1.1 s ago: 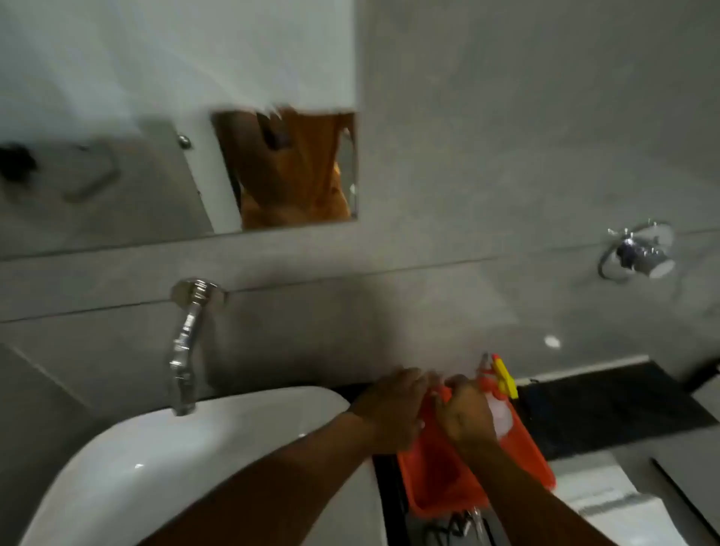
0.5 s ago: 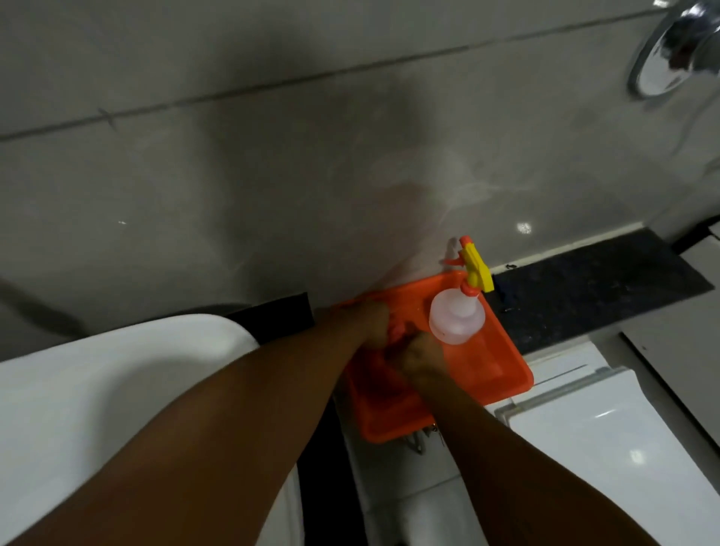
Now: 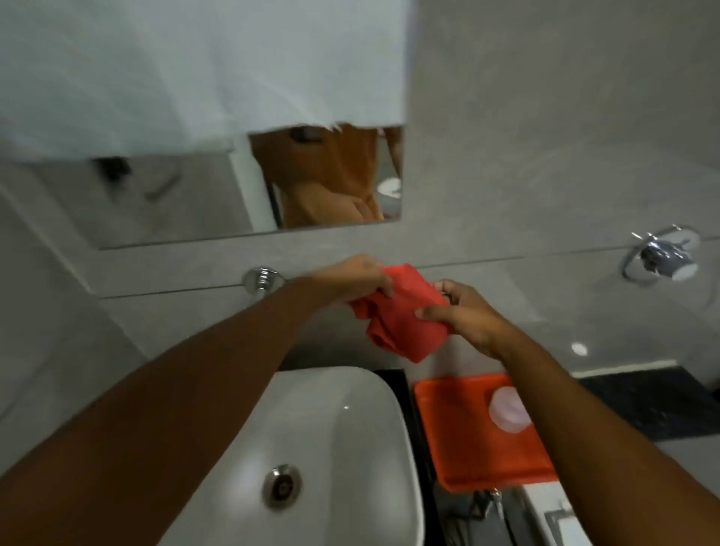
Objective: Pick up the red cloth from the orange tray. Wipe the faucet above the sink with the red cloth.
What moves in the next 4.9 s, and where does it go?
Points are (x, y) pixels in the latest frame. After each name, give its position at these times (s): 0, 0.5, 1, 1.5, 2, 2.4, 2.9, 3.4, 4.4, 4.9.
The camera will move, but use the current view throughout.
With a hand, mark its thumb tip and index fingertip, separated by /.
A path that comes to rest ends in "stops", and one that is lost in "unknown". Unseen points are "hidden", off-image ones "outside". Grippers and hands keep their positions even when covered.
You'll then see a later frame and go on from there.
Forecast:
red cloth: (402, 312) (258, 325) (269, 300) (276, 300) (274, 300) (258, 357) (255, 343) (273, 302) (247, 321) (249, 347)
left hand: (380, 292)/(376, 288) (222, 317)/(207, 318) (267, 286)/(277, 294) (280, 300)/(278, 301) (277, 311)/(257, 306) (245, 339)/(258, 332) (259, 339)/(245, 342) (267, 289)/(276, 294) (272, 344)/(272, 307) (242, 318)/(269, 321)
right hand: (411, 311)/(410, 296) (246, 301)/(278, 293) (315, 252)/(318, 209) stops

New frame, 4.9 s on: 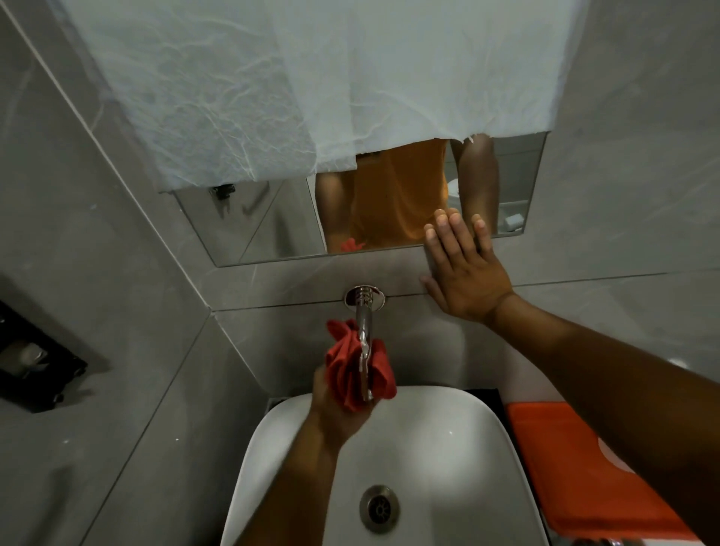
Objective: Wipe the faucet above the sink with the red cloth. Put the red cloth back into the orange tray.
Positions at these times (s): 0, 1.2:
red cloth: (359, 367) (559, 445)
left hand: (352, 337)/(376, 341) (583, 430)/(557, 407)
right hand: (422, 272)/(433, 224) (578, 455)/(573, 449)

